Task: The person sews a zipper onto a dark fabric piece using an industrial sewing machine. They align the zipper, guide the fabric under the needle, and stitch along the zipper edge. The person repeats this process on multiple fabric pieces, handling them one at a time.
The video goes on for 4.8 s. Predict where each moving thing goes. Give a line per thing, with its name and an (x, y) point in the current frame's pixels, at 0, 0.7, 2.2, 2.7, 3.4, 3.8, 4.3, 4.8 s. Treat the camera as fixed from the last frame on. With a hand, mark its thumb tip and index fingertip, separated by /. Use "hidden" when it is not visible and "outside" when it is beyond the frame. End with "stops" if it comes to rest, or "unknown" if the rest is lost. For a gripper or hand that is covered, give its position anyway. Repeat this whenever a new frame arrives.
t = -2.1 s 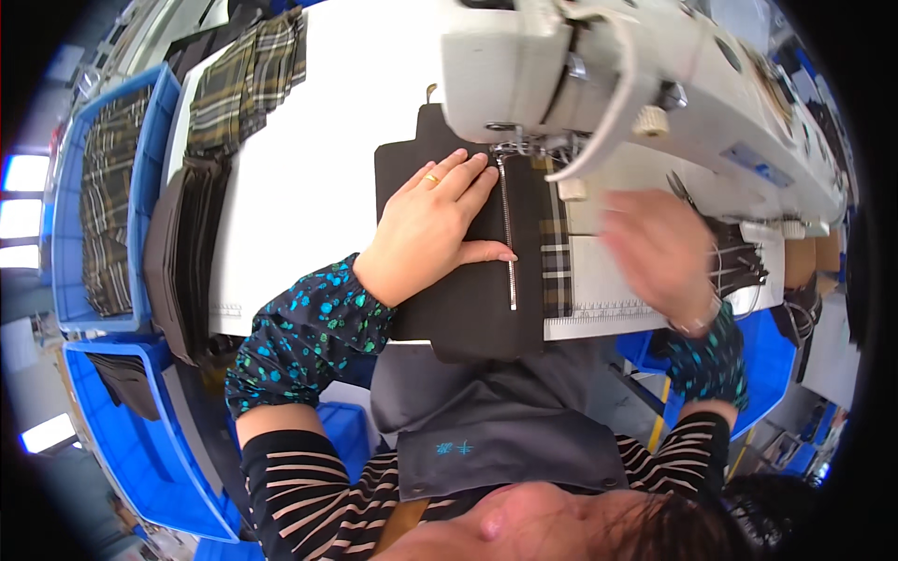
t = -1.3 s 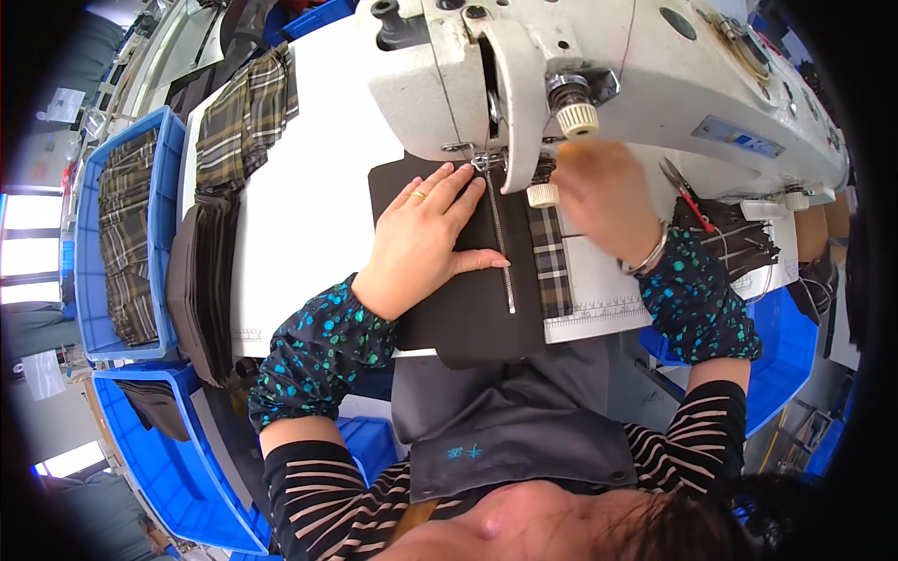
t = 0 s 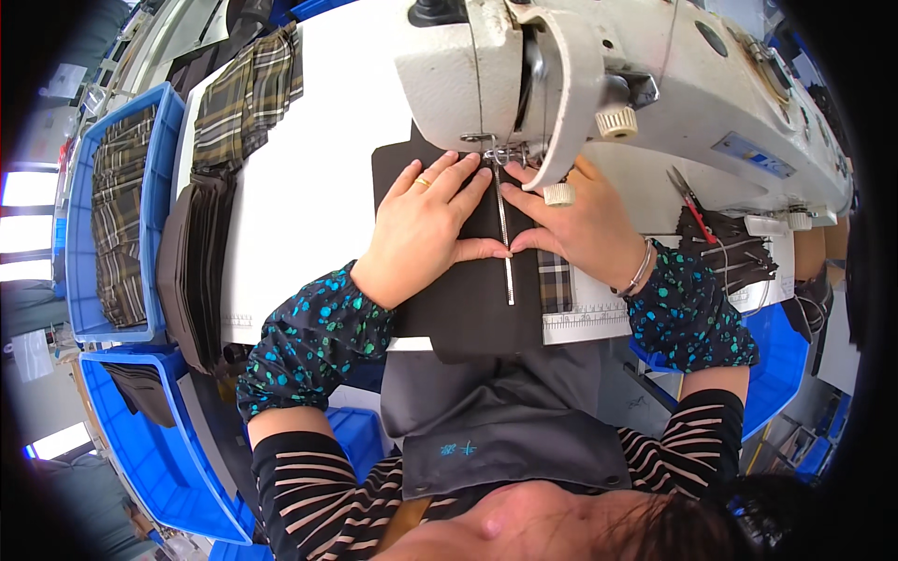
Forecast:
dark fabric panel with zipper and plaid lining: (474, 236) (473, 231) (458, 178) (451, 163) (437, 151) (446, 122) (455, 116) (441, 123)
left hand: (497, 251)/(481, 172) (489, 242)/(481, 176) (491, 282)/(488, 231) (491, 258)/(487, 207) (492, 222)/(490, 183) (504, 217)/(496, 175) (516, 219)/(501, 173) (497, 228)/(490, 183)
right hand: (518, 252)/(516, 201) (521, 240)/(523, 187) (516, 277)/(510, 232) (513, 254)/(510, 212) (511, 228)/(511, 190) (525, 212)/(513, 170) (538, 207)/(523, 166) (546, 207)/(535, 184)

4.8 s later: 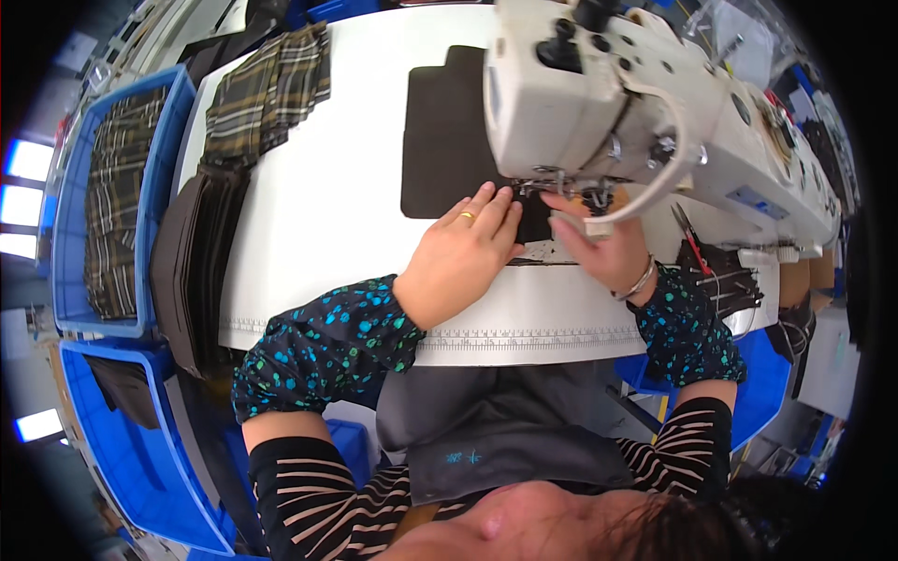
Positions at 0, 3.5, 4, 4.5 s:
dark fabric panel with zipper and plaid lining: (470, 143) (489, 187) (569, 195) (597, 200)
left hand: (515, 249)/(513, 206) (506, 233)/(508, 201) (515, 268)/(518, 215) (527, 248)/(533, 217)

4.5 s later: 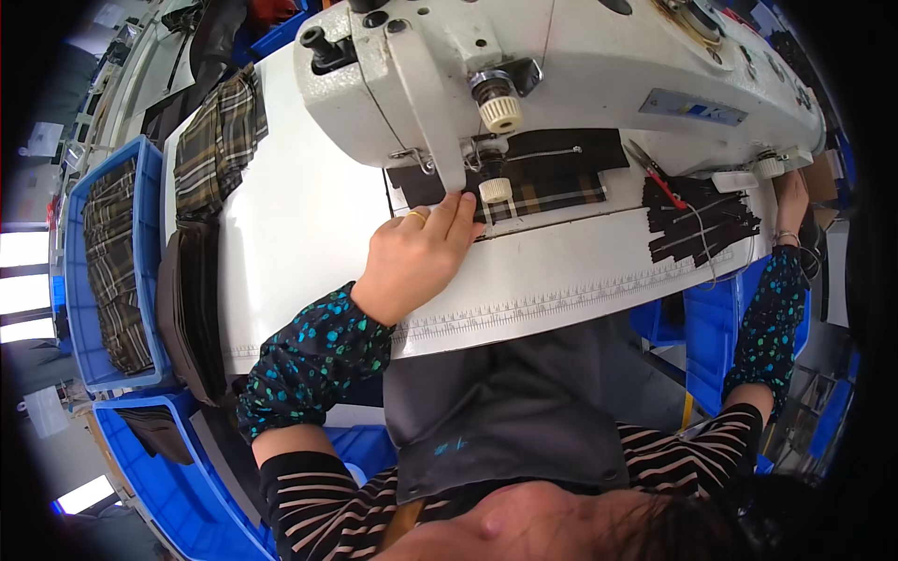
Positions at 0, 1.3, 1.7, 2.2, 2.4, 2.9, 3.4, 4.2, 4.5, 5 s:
dark fabric panel with zipper and plaid lining: (516, 160) (526, 154) (513, 155) (474, 151) (466, 152) (449, 159) (456, 157) stops
left hand: (461, 230)/(455, 198) (469, 195)/(475, 180) (437, 243)/(440, 226) (396, 216)/(385, 185) (390, 196)/(383, 173) (392, 188)/(377, 173) (356, 191)/(371, 160) (416, 249)/(435, 186) (418, 247)/(436, 185) (419, 232)/(438, 185)
right hand: (779, 143)/(776, 135) (496, 225)/(493, 188) (490, 205)/(480, 182) (488, 185)/(481, 180) (477, 188)/(467, 183) (473, 194)/(451, 183) (482, 205)/(464, 186) (806, 108)/(801, 103) stops

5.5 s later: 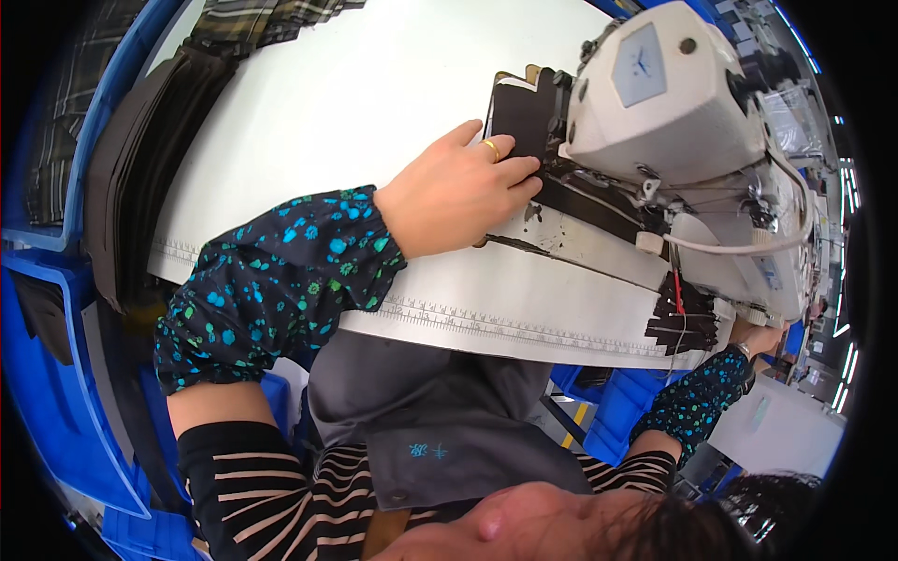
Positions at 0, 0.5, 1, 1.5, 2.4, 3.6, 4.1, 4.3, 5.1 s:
dark fabric panel with zipper and plaid lining: (572, 180) (579, 169) (591, 172) (591, 175) (591, 170) (552, 259) stops
left hand: (482, 221)/(530, 183) (490, 198)/(511, 158) (491, 189)/(516, 153) (490, 182)/(514, 155) (480, 179)/(494, 170) (494, 194)/(513, 162) (495, 226)/(514, 170) (494, 227)/(511, 170) (494, 217)/(514, 161)
right hand: (778, 314)/(778, 313) (548, 193)/(544, 165) (546, 200)/(543, 176) (546, 201)/(544, 176) (543, 190)/(540, 169) (533, 247)/(542, 227) (518, 248)/(538, 202) (517, 246)/(539, 204) (516, 240)/(538, 194)

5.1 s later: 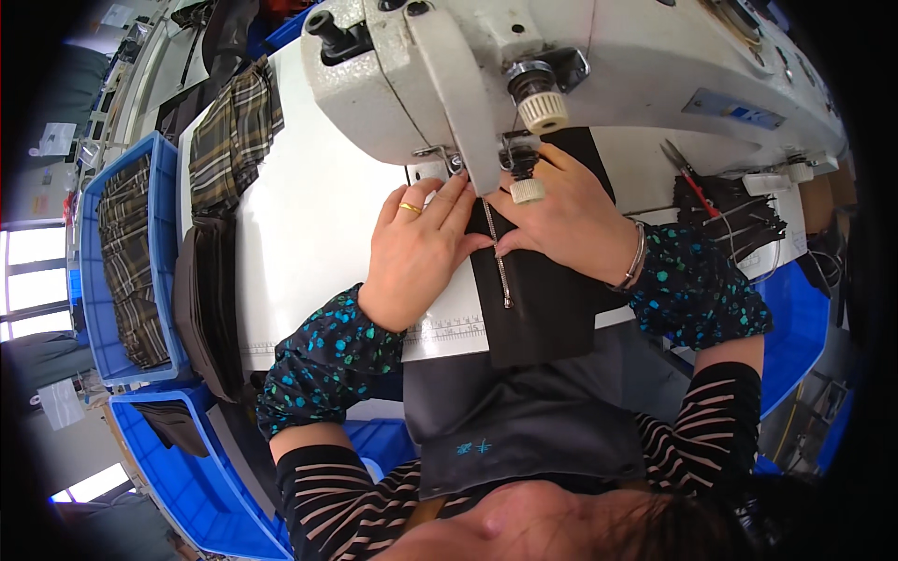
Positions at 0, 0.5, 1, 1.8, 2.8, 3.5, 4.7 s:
dark fabric panel with zipper and plaid lining: (542, 250) (540, 241) (538, 222) (536, 228) (551, 226) (534, 221) (523, 167)
left hand: (478, 241)/(467, 187) (478, 236)/(465, 185) (478, 310)/(478, 289) (494, 325)/(499, 306) (500, 338)/(499, 316) (459, 306)/(456, 286) (478, 239)/(464, 174)
right hand: (506, 252)/(504, 203) (509, 281)/(503, 214) (545, 318)/(517, 287) (625, 221)/(611, 172) (615, 308)/(609, 301) (522, 341)/(505, 304) (507, 260)/(497, 195)

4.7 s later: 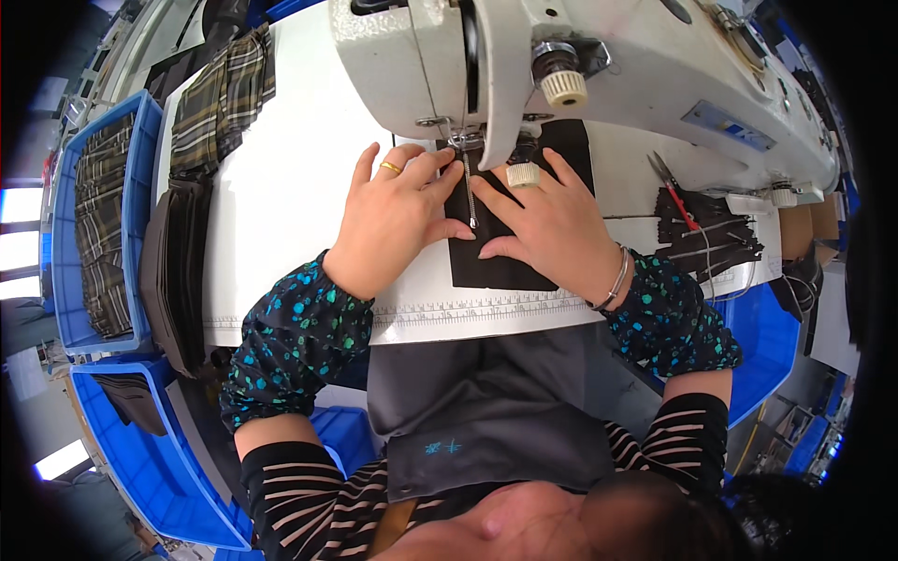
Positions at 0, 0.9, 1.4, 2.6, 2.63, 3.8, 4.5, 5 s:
dark fabric panel with zipper and plaid lining: (514, 165) (518, 142) (513, 141) (504, 142) (504, 143) (506, 143) (538, 205) (535, 206)
left hand: (460, 233)/(454, 166) (462, 235)/(459, 190) (465, 212)/(459, 168) (469, 224)/(458, 177) (469, 222)/(457, 175) (461, 205)/(452, 165) (461, 220)/(451, 168) (466, 236)/(459, 179)
right hand: (487, 257)/(484, 190) (493, 254)/(484, 203) (488, 234)/(488, 186) (487, 222)/(478, 175) (487, 220)/(478, 173) (485, 207)/(478, 167) (486, 253)/(494, 216) (486, 225)/(491, 194)

